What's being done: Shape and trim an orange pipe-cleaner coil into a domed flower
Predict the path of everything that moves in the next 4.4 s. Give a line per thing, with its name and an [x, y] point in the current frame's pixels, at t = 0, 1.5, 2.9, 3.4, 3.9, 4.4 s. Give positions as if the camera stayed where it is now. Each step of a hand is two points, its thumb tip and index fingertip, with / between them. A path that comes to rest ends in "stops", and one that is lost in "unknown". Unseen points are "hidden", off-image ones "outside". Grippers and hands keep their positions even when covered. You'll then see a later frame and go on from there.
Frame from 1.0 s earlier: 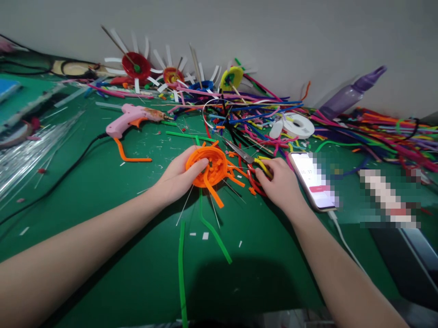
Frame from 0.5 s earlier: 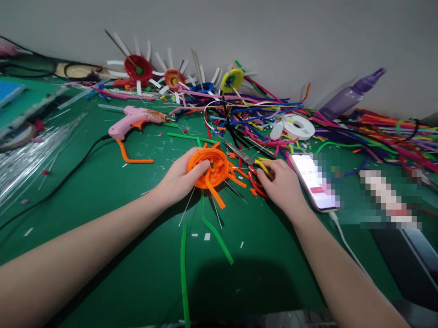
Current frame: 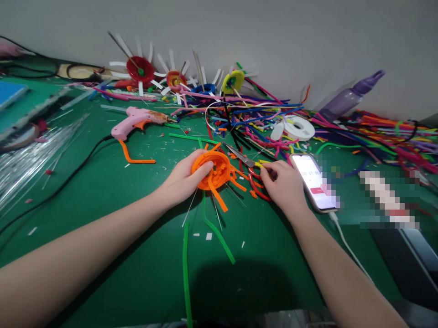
right hand: [262, 168]/[259, 169] [262, 168]/[257, 172] [259, 170]/[257, 171] [258, 171]/[259, 173] [272, 156]/[267, 158] [246, 130]/[242, 131]

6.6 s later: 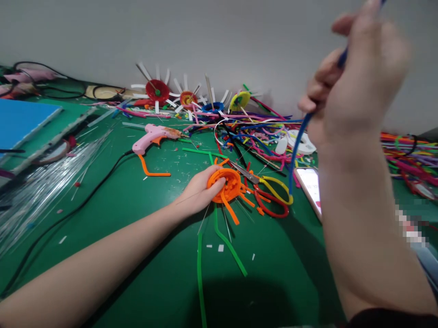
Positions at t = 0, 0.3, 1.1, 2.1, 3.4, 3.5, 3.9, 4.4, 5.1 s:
orange pipe-cleaner coil with wire spokes: [224, 185] [225, 185] [220, 179] [234, 212] [232, 186] [232, 186] [240, 201] [240, 202] [233, 184]
blue pipe cleaner: [311, 109] [274, 188] [272, 188] [280, 182] [280, 182] [280, 182] [279, 181] [279, 181] [318, 186]
left hand: [226, 178]/[229, 177] [228, 177]/[230, 176] [222, 172]/[222, 171] [238, 216]/[228, 208] [228, 184]/[220, 175] [229, 185]/[221, 177] [233, 198]/[229, 188] [232, 198]/[229, 186] [228, 187]/[225, 171]
right hand: [366, 23]/[303, 36] [266, 143]/[255, 131] [260, 186]/[262, 179] [279, 170]/[279, 170] [277, 168]/[277, 169] [276, 168]/[277, 169] [276, 168]/[276, 168] [279, 169]/[279, 166] [316, 178]/[318, 178]

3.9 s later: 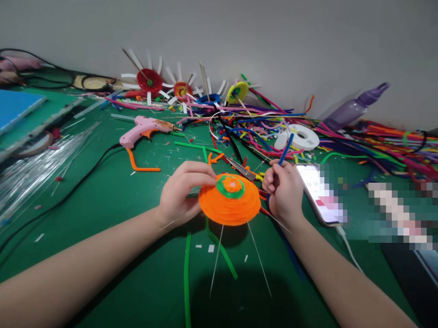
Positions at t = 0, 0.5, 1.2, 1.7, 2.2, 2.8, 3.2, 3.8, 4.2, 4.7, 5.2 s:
orange pipe-cleaner coil with wire spokes: [229, 199] [230, 200] [223, 180] [223, 184] [236, 207] [232, 212] [230, 217] [228, 220] [228, 219] [226, 213] [221, 204]
blue pipe cleaner: [276, 178] [277, 177] [319, 183] [285, 198] [260, 184] [240, 188] [240, 192] [238, 191] [238, 192] [239, 187] [239, 175]
left hand: [223, 195]/[217, 184] [222, 195]/[218, 182] [217, 182]/[214, 165] [219, 186]/[217, 169] [224, 201]/[238, 190] [227, 198]/[230, 200] [230, 204]/[233, 202] [234, 201]/[229, 206] [232, 195]/[224, 206] [222, 186]/[222, 200] [215, 178]/[216, 190]
right hand: [273, 164]/[273, 163] [276, 165]/[276, 162] [316, 174]/[319, 173] [271, 210]/[264, 213] [258, 185]/[251, 189] [244, 188]/[232, 191] [241, 193]/[232, 194] [240, 191]/[235, 191] [238, 192]/[235, 189] [238, 190]/[235, 185] [254, 175]/[250, 171]

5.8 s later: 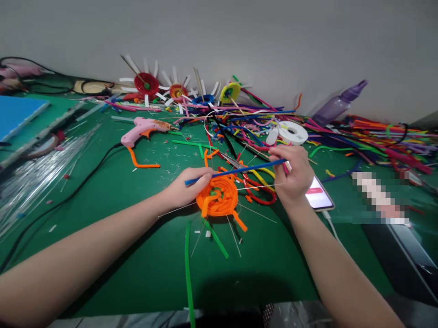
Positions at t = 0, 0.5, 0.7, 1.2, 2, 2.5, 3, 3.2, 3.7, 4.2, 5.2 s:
orange pipe-cleaner coil with wire spokes: [218, 195] [217, 189] [214, 182] [209, 171] [206, 166] [207, 165] [208, 166] [209, 166] [207, 164] [205, 163] [201, 158]
blue pipe cleaner: [243, 169] [244, 165] [242, 162] [235, 151] [222, 156] [225, 153] [227, 156] [227, 156] [225, 154] [222, 153] [222, 146]
left hand: [212, 174]/[210, 187] [211, 172]/[210, 181] [206, 165]/[206, 174] [195, 155]/[199, 166] [191, 153]/[191, 164] [191, 154]/[194, 164] [193, 154]/[198, 162] [193, 155]/[199, 162] [190, 152]/[195, 161] [188, 151]/[193, 160] [183, 148]/[188, 156]
right hand: [271, 157]/[268, 152] [289, 157]/[279, 146] [279, 163]/[270, 156] [258, 166]/[252, 160] [231, 185]/[225, 184] [244, 174]/[239, 173] [251, 169]/[246, 165] [250, 171]/[245, 167] [244, 174]/[242, 173] [243, 178]/[238, 178] [255, 167]/[250, 162]

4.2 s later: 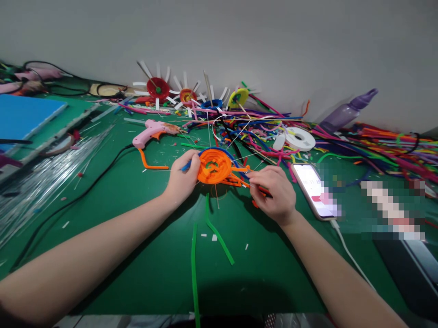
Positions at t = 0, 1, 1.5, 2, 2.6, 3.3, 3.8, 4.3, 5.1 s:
orange pipe-cleaner coil with wire spokes: [214, 167] [209, 161] [209, 159] [208, 158] [206, 158] [209, 160] [211, 162] stops
scissors with red and yellow handles: [249, 173] [249, 173] [254, 174] [257, 172] [258, 171] [254, 178] [253, 175] [256, 173] [258, 175]
blue pipe cleaner: [231, 158] [231, 150] [237, 143] [237, 142] [239, 139] [242, 144] stops
left hand: [198, 154]/[202, 164] [193, 152]/[197, 159] [193, 149]/[196, 158] [191, 148]/[196, 158] [188, 146]/[192, 156] [190, 149]/[197, 156] [196, 151]/[201, 157] [201, 153]/[205, 157] [203, 153]/[207, 158]
right hand: [251, 183]/[247, 183] [264, 172]/[259, 167] [259, 185]/[264, 181] [269, 186]/[272, 177] [250, 180]/[263, 174] [251, 184]/[260, 176] [254, 179]/[264, 172] [253, 178]/[266, 167] [256, 183]/[265, 183]

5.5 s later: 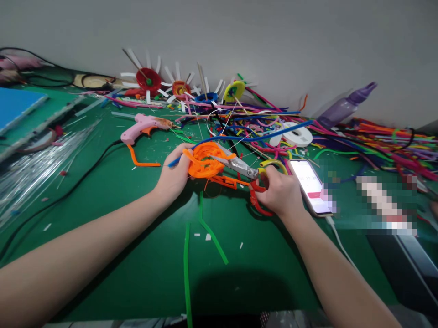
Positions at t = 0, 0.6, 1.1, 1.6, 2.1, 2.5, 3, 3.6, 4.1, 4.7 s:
orange pipe-cleaner coil with wire spokes: [207, 159] [207, 159] [206, 159] [207, 159] [207, 162] [209, 162] [207, 160] [192, 148] [214, 170] [219, 179]
scissors with red and yellow handles: [252, 173] [250, 172] [249, 172] [250, 171] [247, 172] [251, 168] [260, 166] [250, 167] [244, 168] [245, 167]
blue pipe cleaner: [240, 138] [238, 136] [239, 138] [237, 137] [236, 143] [238, 144] [235, 139] [219, 115] [230, 149] [234, 161]
left hand: [195, 149]/[198, 154] [195, 149]/[199, 153] [194, 150]/[198, 153] [193, 150]/[199, 154] [197, 151]/[201, 154] [196, 151]/[200, 153] [194, 150]/[199, 152] [174, 140]/[178, 142] [196, 157]/[202, 154] [205, 166]/[211, 162]
right hand: [255, 178]/[261, 182] [242, 179]/[256, 178] [253, 179]/[257, 179] [245, 178]/[256, 176] [241, 180]/[253, 177] [255, 176]/[257, 179] [251, 170]/[263, 169] [255, 173]/[259, 161] [251, 173]/[252, 160] [239, 186]/[236, 179]

